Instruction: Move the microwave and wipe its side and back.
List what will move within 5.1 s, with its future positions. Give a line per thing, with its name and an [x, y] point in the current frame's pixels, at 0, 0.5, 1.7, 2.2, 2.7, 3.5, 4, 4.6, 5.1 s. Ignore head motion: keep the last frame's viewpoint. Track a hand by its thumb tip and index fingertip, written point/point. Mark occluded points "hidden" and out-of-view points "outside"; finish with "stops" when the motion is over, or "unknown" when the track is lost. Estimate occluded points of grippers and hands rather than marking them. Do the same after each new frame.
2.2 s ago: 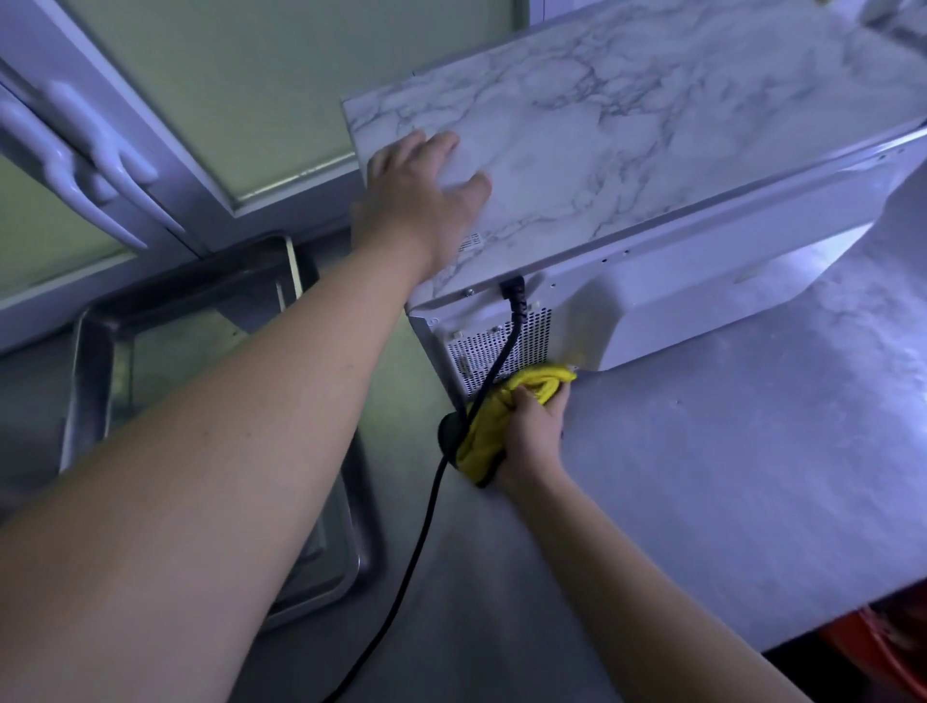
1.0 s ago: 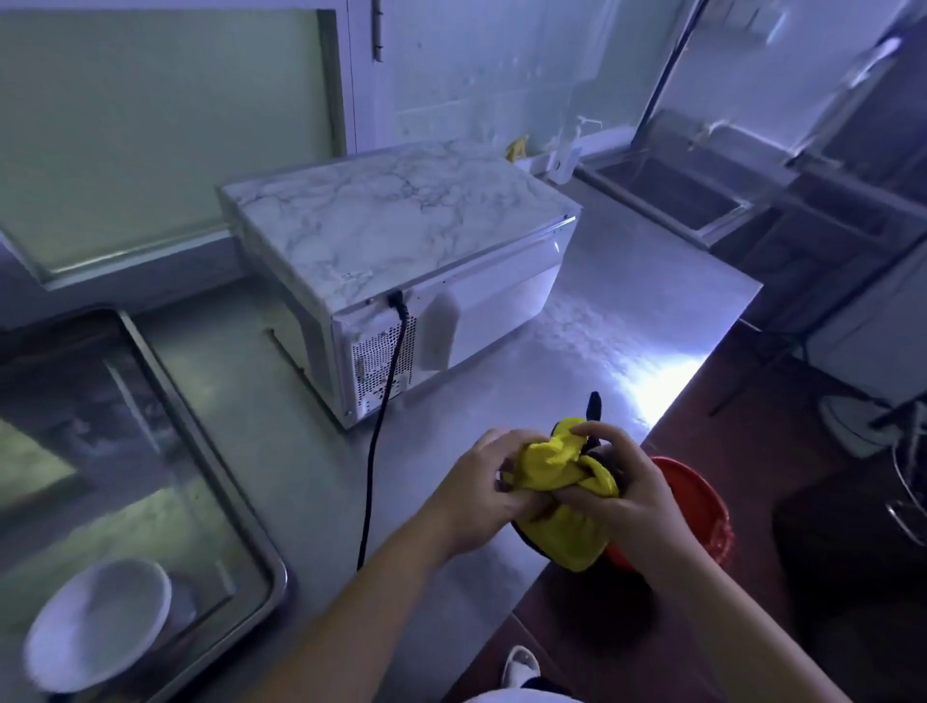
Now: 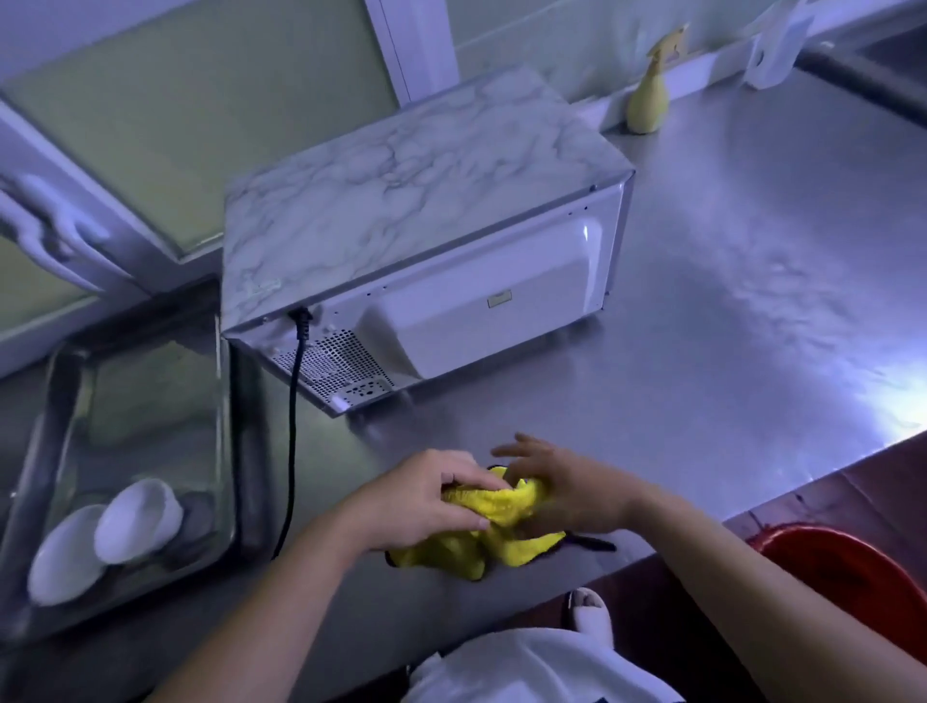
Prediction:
yellow cloth with black trim: [485, 522] [512, 469] [463, 560] [504, 529] [565, 424] [605, 322] [452, 385] [459, 454] [618, 365]
left hand: [487, 524]/[513, 486] [452, 469]/[438, 488] [423, 538]/[415, 506] [486, 564]/[518, 454] [582, 420]/[572, 395] [414, 225]/[420, 200] [403, 220]/[407, 189] stops
right hand: [517, 533]/[491, 483] [585, 440]/[579, 432] [513, 535]/[510, 516] [527, 481]/[484, 509] [580, 399]/[522, 411] [623, 307]/[631, 296] [470, 379]/[472, 362] [460, 407]/[450, 422] [629, 324]/[604, 324]

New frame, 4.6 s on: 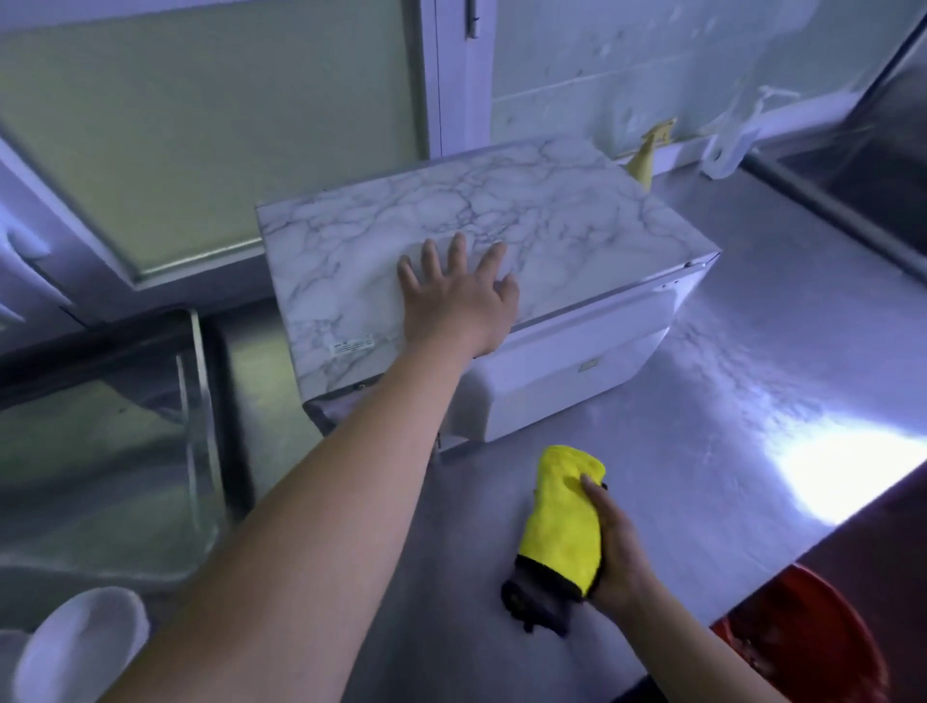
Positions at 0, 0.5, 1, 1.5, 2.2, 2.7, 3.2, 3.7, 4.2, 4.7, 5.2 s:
marble-top microwave: [500, 275] [500, 275] [500, 275] [500, 275] [500, 275] [500, 275] [495, 292] [494, 294] [544, 329] [599, 427] [631, 532]
yellow cloth with black trim: [559, 533] [716, 433] [792, 194] [716, 270] [750, 348] [808, 433] stops
left hand: [506, 274]/[496, 241] [499, 277]/[492, 246] [565, 248]/[531, 219] [564, 247]/[534, 220] [567, 246]/[533, 224] [534, 340]/[496, 338] [515, 293]/[443, 360] [531, 293]/[434, 353] [549, 336]/[470, 362] [481, 406]/[437, 388] outside
right hand: [564, 482]/[535, 495] [723, 396]/[685, 391] [735, 246]/[744, 190] [667, 317]/[710, 260] [744, 368]/[729, 344] [791, 222]/[758, 280] [532, 153]/[537, 150] [534, 150]/[540, 146] [642, 200]/[643, 197] [795, 416]/[772, 349] [846, 646]/[805, 555]

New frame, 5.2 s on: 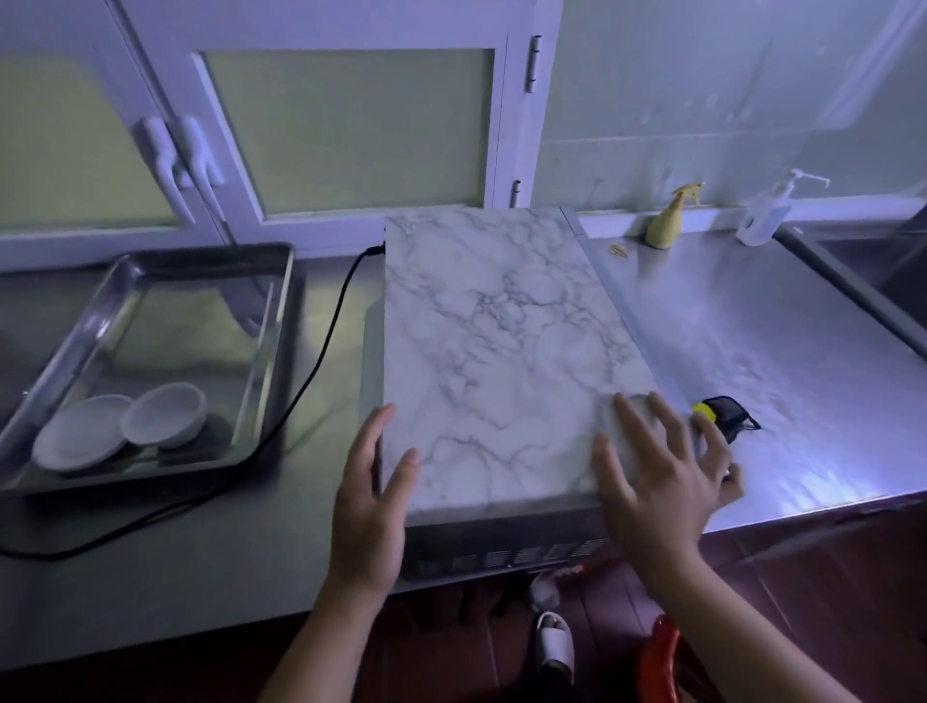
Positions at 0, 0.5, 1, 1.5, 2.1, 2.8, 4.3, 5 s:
marble-top microwave: [507, 370] [511, 344] [492, 274] [502, 273] stops
yellow cloth with black trim: [721, 417] [721, 417] [721, 417] [721, 417] [693, 434] [691, 419] [642, 325] [585, 426]
left hand: [414, 452]/[401, 406] [400, 413]/[414, 380] [404, 305]/[416, 278] [418, 309]/[409, 287] [594, 460]/[606, 453] [662, 402]/[660, 384] [561, 270]/[566, 250] [560, 270]/[565, 252]
right hand: [606, 436]/[614, 404] [623, 397]/[609, 365] [576, 294]/[566, 276] [632, 350]/[634, 315] [715, 421]/[707, 416] [688, 430]/[678, 411] [618, 337]/[657, 335] [619, 416]/[614, 415]

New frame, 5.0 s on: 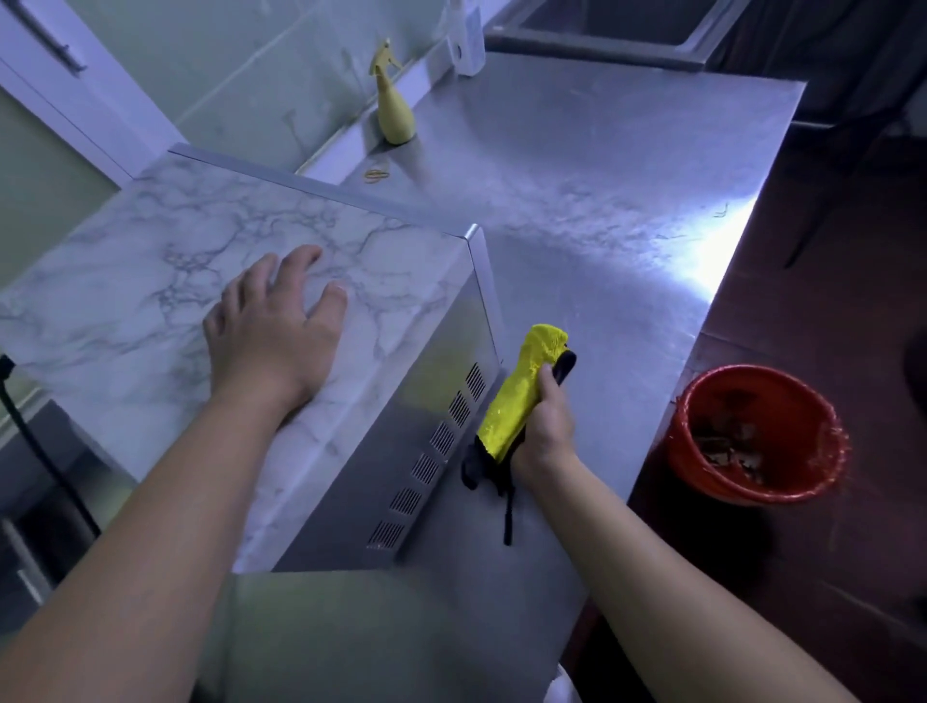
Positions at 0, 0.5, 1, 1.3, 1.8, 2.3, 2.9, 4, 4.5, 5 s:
yellow cloth with black trim: [517, 403] [386, 318] [499, 364] [515, 391] [390, 356] [485, 412] [340, 400] [334, 453] [459, 448] [310, 519]
left hand: [335, 284]/[320, 252] [332, 285]/[313, 246] [333, 282]/[315, 252] [337, 282]/[320, 253] [338, 280]/[317, 249] [335, 284]/[319, 254] [261, 380]/[259, 331] [254, 376]/[257, 325] stops
right hand: [535, 361]/[526, 356] [388, 366]/[401, 297] [495, 354]/[506, 343] [538, 347]/[535, 332] [388, 391]/[399, 330] [499, 377]/[504, 371] [337, 435]/[342, 368] [322, 483]/[339, 417] [475, 407]/[483, 399] [302, 544]/[315, 483]

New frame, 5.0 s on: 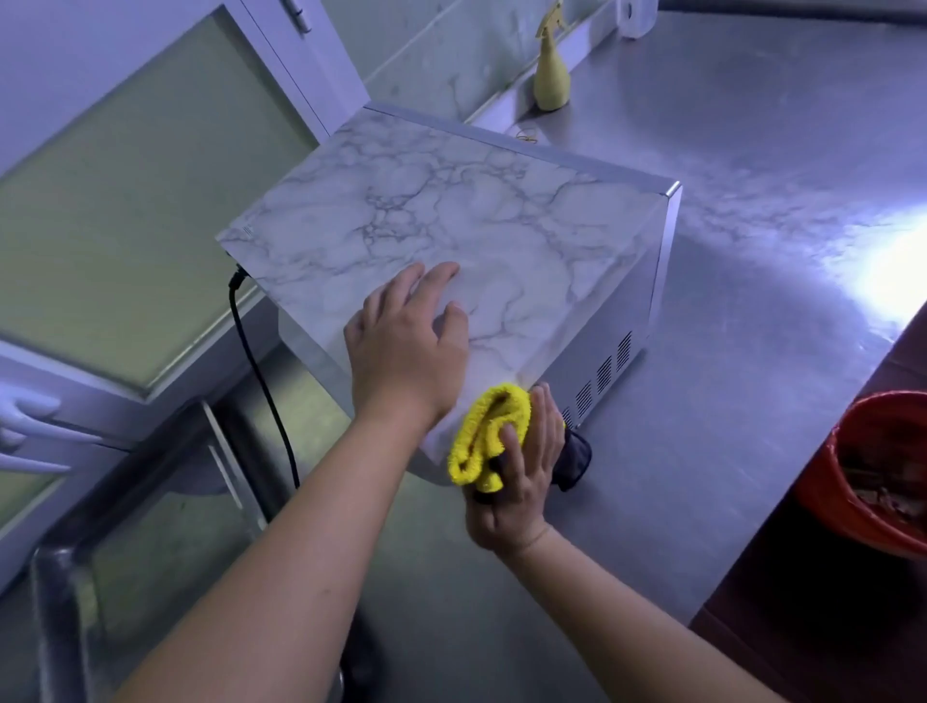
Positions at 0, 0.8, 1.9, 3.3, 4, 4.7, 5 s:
yellow cloth with black trim: [490, 438] [467, 413] [671, 408] [679, 422] [547, 387] [636, 541] [843, 465]
left hand: [453, 305]/[455, 265] [441, 304]/[450, 262] [429, 303]/[445, 263] [429, 305]/[436, 267] [429, 305]/[437, 263] [426, 304]/[434, 266] [493, 314]/[461, 276]
right hand: [473, 460]/[501, 407] [448, 467]/[486, 391] [698, 371]/[694, 370] [710, 380]/[674, 385] [528, 426]/[562, 374] [655, 525]/[637, 490] [903, 454]/[893, 422]

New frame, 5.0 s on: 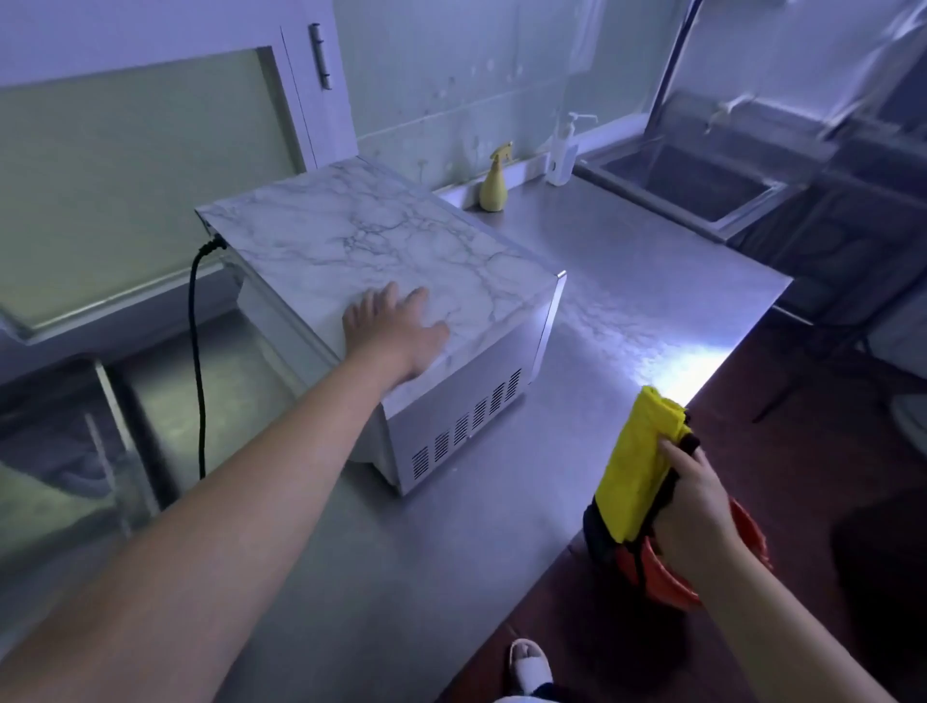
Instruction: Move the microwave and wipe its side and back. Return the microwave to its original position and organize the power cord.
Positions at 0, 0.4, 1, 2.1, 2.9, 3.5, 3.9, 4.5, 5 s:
yellow cloth with black trim: [634, 471] [649, 402] [624, 360] hidden [595, 363] [595, 363] [595, 363] hidden hidden
black power cord: [197, 370] [197, 370] [197, 370] [197, 370] [189, 513] [311, 431] [273, 390] [273, 349] [266, 408]
left hand: [440, 318]/[420, 290] [511, 313]/[467, 271] [556, 272]/[508, 249] outside outside [280, 539]/[293, 504] [398, 370]/[348, 344] [376, 350]/[348, 321] [329, 363]/[325, 331]
right hand: [656, 442]/[653, 422] [659, 363]/[657, 354] [608, 378]/[595, 373] [261, 634]/[244, 658] [297, 583]/[283, 586] [371, 388]/[357, 397] [390, 246]/[378, 245] [310, 188]/[316, 182] [306, 181]/[318, 176]

